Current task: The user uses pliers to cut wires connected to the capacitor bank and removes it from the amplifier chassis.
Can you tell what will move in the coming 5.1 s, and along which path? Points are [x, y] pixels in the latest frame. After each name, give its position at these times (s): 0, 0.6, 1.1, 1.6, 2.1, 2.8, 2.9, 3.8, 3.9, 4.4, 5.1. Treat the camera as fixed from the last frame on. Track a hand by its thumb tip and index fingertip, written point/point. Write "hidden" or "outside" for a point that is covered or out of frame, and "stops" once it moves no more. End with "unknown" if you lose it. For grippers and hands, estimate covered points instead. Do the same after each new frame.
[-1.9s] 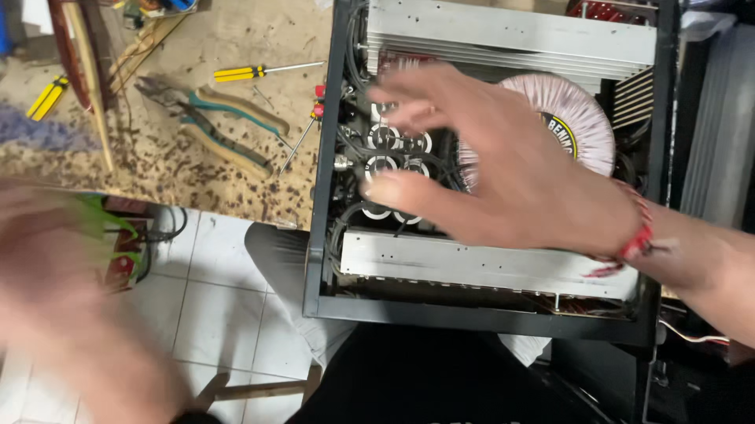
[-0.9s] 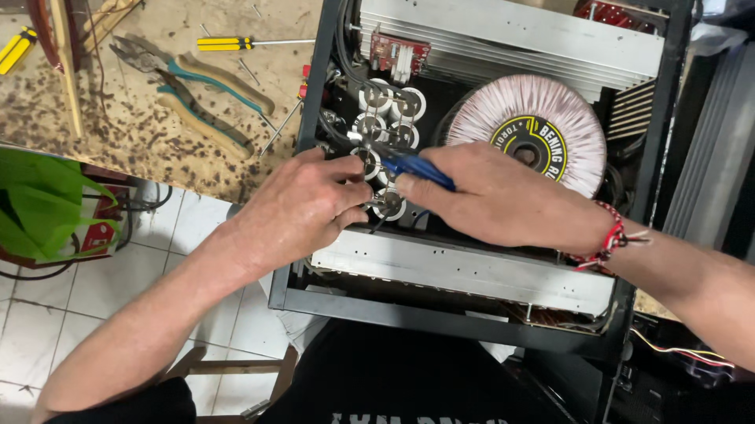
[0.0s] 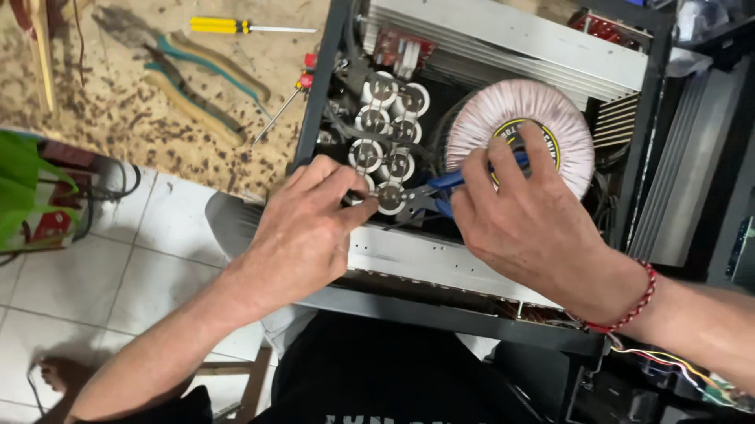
blue-handled cutting pliers: [439, 192] [430, 194] [425, 198] [431, 190] [449, 177] [409, 181] [409, 181] [417, 154] [408, 139] [392, 159] [386, 170]
dark grey wire bundle: [356, 197] [349, 198] [346, 197] [337, 186] [347, 190] [325, 187] [325, 186] [325, 186] [323, 187] [322, 181] [330, 177]
left hand: [336, 223]/[374, 202] [332, 221]/[368, 202] [332, 218]/[363, 202] [323, 196]/[360, 190] [315, 203]/[318, 208] [326, 187]/[320, 193] [324, 184]/[322, 190] [329, 202]/[327, 188] [333, 201]/[328, 192] [330, 184]/[329, 186] [326, 170]/[328, 179]
right hand: [471, 185]/[493, 205] [460, 194]/[478, 195] [438, 203]/[479, 222] [435, 217]/[479, 191] [463, 167]/[488, 173] [435, 167]/[453, 184] [436, 168]/[452, 184] [425, 167]/[458, 147] [437, 130]/[452, 118] [407, 139]/[426, 136] [380, 192]/[440, 161]

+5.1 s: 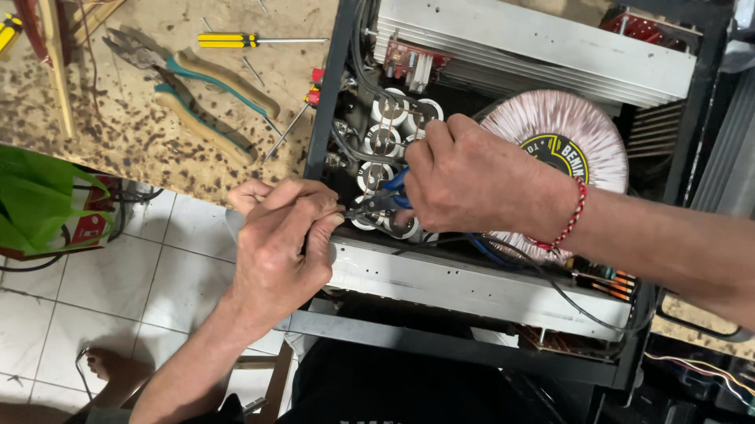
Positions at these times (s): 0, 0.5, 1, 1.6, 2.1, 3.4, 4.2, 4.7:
blue-handled cutting pliers: [395, 194] [445, 116] [476, 273] [449, 297] [452, 308] [420, 140] [391, 177] [384, 202]
dark grey wire bundle: [333, 216] [287, 303] [288, 281] [280, 232] [275, 313] [305, 239] [335, 235] [333, 240]
left hand: [330, 205]/[332, 214] [266, 268]/[298, 272] [281, 263]/[277, 265] [295, 194]/[283, 198] [250, 355]/[274, 333] [293, 247]/[309, 219] [304, 243]/[298, 268] [319, 253]/[328, 231]
right hand: [389, 217]/[452, 185] [427, 151]/[486, 110] [462, 316]/[497, 273] [442, 308]/[486, 296] [465, 321]/[490, 299] [386, 153]/[400, 151] [373, 193]/[378, 194] [387, 209]/[395, 214]

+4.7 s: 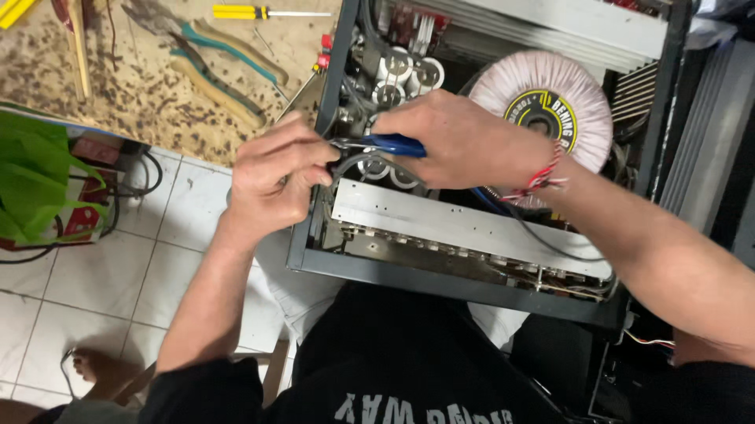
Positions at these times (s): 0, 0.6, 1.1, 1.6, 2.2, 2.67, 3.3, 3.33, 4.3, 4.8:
blue-handled cutting pliers: [389, 144] [326, 68] [391, 75] [387, 180] [362, 117] [377, 189] [385, 244] [373, 245] [350, 190] [352, 201]
dark grey wire bundle: [346, 163] [324, 155] [337, 152] [307, 172] [297, 144] [292, 157] [336, 159] [337, 155] [325, 155] [336, 152]
left hand: [334, 173]/[340, 161] [324, 172]/[299, 185] [335, 145]/[339, 146] [303, 165]/[315, 152] [299, 179]/[287, 152] [276, 184]/[270, 155] [341, 171]/[381, 151] [346, 173]/[383, 150] [337, 194]/[342, 151] [350, 187]/[344, 148]
right hand: [392, 152]/[400, 155] [310, 94]/[321, 86] [390, 98]/[391, 80] [397, 189]/[357, 170] [340, 167]/[348, 147] [356, 233]/[366, 175] [392, 243]/[425, 245] [384, 231]/[419, 242] [372, 180]/[381, 153] [375, 199]/[383, 170]

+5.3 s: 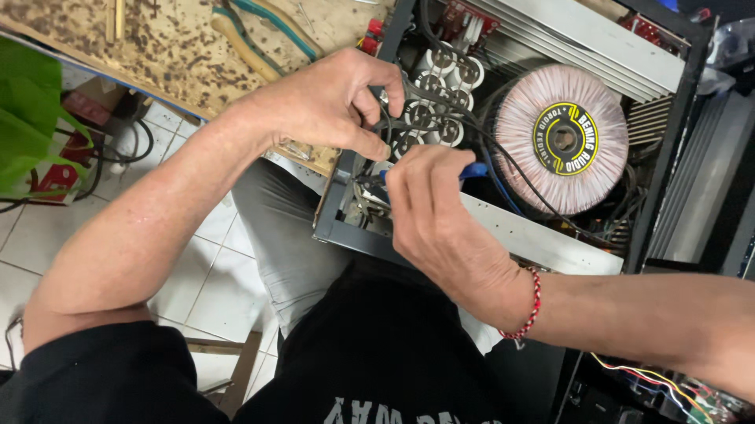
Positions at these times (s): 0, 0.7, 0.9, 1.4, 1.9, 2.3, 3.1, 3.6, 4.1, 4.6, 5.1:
blue-handled cutting pliers: [389, 180] [392, 183] [406, 193] [431, 185] [407, 200] [405, 201] [409, 197] [399, 208] [441, 232] [405, 237] [386, 234]
dark grey wire bundle: [386, 127] [385, 126] [381, 122] [362, 152] [366, 162] [367, 162] [368, 160] [368, 164] [368, 162] [345, 162] [350, 163]
left hand: [382, 156]/[391, 122] [384, 159]/[388, 123] [390, 160]/[401, 121] [356, 174]/[384, 139] [354, 175]/[379, 144] [361, 178]/[377, 147] [364, 179]/[375, 145] [365, 179]/[376, 147] [355, 179]/[367, 148] [344, 179]/[345, 145] [352, 182]/[348, 147]
right hand: [416, 190]/[432, 141] [379, 205]/[449, 181] [389, 216]/[450, 205] [460, 185]/[476, 191] [434, 194]/[445, 183] [423, 200]/[436, 159] [416, 215]/[426, 172] [377, 218]/[446, 204] [428, 247]/[425, 285] [416, 261]/[427, 292] [374, 265]/[426, 285]

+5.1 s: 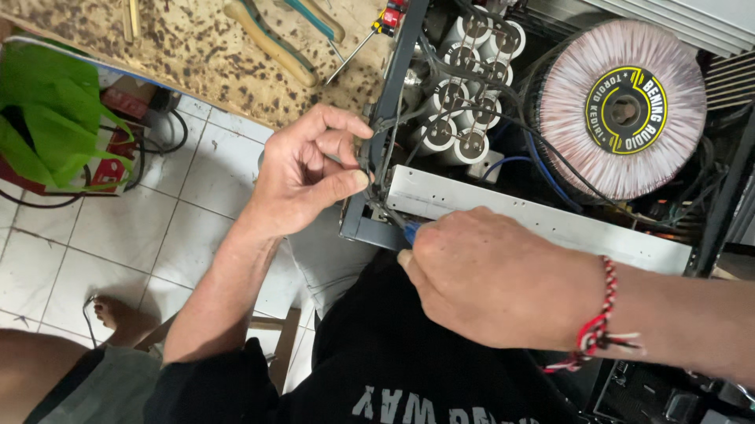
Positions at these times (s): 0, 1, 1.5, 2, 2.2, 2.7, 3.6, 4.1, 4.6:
blue-handled cutting pliers: [410, 230] [604, 251] [491, 234] [443, 212] [434, 210] [432, 207] [427, 200] [482, 240] [445, 217]
dark grey wire bundle: [368, 155] [395, 165] [379, 158] [379, 158] [379, 158] [376, 148] [374, 142] [375, 145] [356, 162]
left hand: [371, 176]/[365, 138] [387, 192]/[393, 178] [326, 108]/[279, 76] [355, 148]/[335, 166] [372, 172]/[379, 145] [374, 165]/[351, 193] [375, 156]/[347, 184] [373, 158]/[348, 192] [364, 191]/[336, 214]
right hand: [398, 264]/[455, 284] [586, 283]/[558, 284] [529, 247]/[529, 241] [472, 205]/[468, 169] [463, 205]/[464, 166] [460, 200]/[470, 177] [475, 203]/[488, 207] [530, 274]/[502, 281] [485, 233]/[516, 251]

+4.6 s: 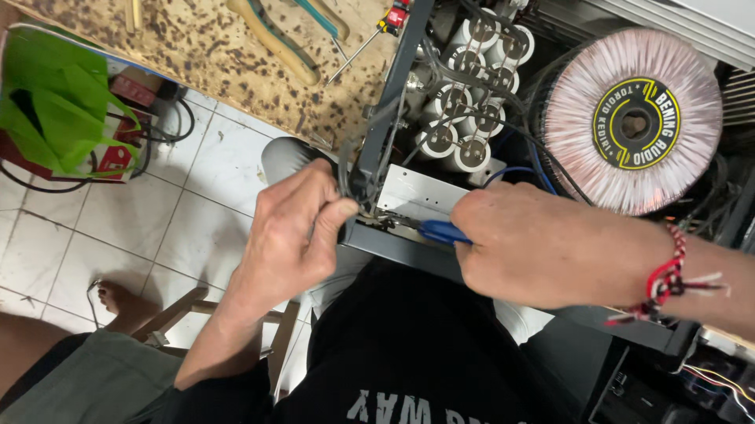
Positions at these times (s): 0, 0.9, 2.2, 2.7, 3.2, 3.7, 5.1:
blue-handled cutting pliers: [436, 230] [429, 225] [461, 189] [446, 161] [457, 162] [517, 199] [504, 215]
dark grey wire bundle: [347, 171] [344, 176] [334, 186] [348, 167] [334, 156] [345, 148] [366, 203]
left hand: [351, 203]/[324, 223] [336, 207]/[318, 221] [343, 214]/[328, 235] [358, 193]/[341, 209] [352, 189]/[328, 223] [348, 219]/[388, 217] [331, 218]/[368, 217]
right hand: [476, 249]/[508, 269] [519, 265]/[534, 264] [439, 220]/[502, 217] [434, 221]/[483, 177] [435, 224]/[498, 182] [530, 213]/[535, 222] [486, 224]/[547, 235]

